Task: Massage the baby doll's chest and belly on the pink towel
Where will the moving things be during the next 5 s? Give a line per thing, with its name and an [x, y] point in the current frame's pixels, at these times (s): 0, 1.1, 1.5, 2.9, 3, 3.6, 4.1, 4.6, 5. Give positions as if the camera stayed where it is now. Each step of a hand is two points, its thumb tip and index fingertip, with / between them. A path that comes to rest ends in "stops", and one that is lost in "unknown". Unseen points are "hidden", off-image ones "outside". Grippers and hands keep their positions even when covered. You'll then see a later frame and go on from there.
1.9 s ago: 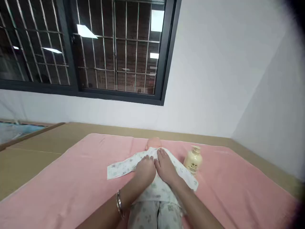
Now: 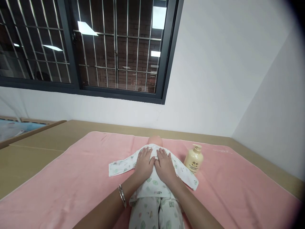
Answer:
left hand: [153, 157]/[152, 149] [151, 154]/[149, 149] [154, 160]/[154, 157] [152, 155]/[150, 148] [152, 155]/[150, 148] [152, 160]/[152, 159] [152, 156]/[150, 155] [152, 155]/[149, 148] [152, 155]/[150, 148]

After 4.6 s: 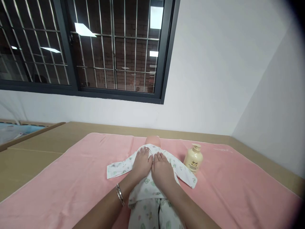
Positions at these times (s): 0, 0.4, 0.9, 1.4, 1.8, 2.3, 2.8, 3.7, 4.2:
right hand: [153, 162]/[154, 154] [156, 157]/[157, 149] [156, 158]/[157, 149] [156, 158]/[156, 149] [154, 159]/[154, 152] unknown

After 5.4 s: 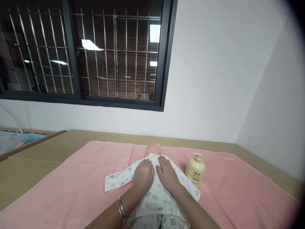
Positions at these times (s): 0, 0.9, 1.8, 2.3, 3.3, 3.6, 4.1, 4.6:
right hand: [159, 165]/[158, 157] [157, 171]/[156, 161] [158, 167]/[158, 160] [156, 168]/[156, 160] [157, 170]/[157, 163] [156, 172]/[157, 167] [157, 168]/[157, 159] [157, 168]/[158, 159]

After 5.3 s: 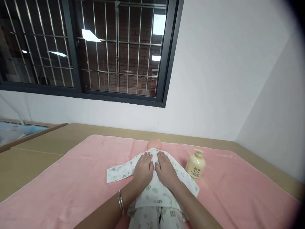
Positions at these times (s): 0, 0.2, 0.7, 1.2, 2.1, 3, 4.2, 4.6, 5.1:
left hand: [151, 162]/[153, 155] [150, 162]/[153, 157] [151, 160]/[151, 153] [152, 161]/[154, 161] [151, 161]/[152, 153] [151, 162]/[154, 160] [150, 161]/[150, 154] [150, 161]/[152, 160] [150, 162]/[153, 163]

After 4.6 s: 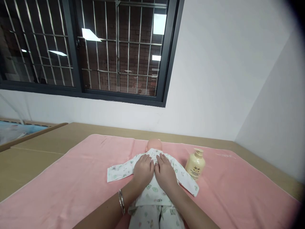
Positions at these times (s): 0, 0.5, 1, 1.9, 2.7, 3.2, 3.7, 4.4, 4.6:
left hand: [151, 161]/[152, 159] [150, 161]/[153, 162] [152, 160]/[151, 152] [152, 160]/[151, 153] [151, 162]/[153, 160] [151, 160]/[150, 153] [151, 160]/[150, 153] unknown

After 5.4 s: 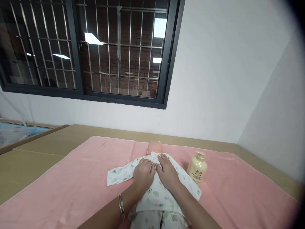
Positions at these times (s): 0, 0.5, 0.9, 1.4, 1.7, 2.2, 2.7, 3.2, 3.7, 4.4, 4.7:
left hand: [152, 164]/[154, 166] [150, 163]/[152, 158] [150, 164]/[151, 157] [150, 164]/[151, 157] [151, 164]/[151, 157] [150, 164]/[152, 157] [151, 164]/[154, 162] [150, 164]/[151, 156] [151, 164]/[153, 157] stops

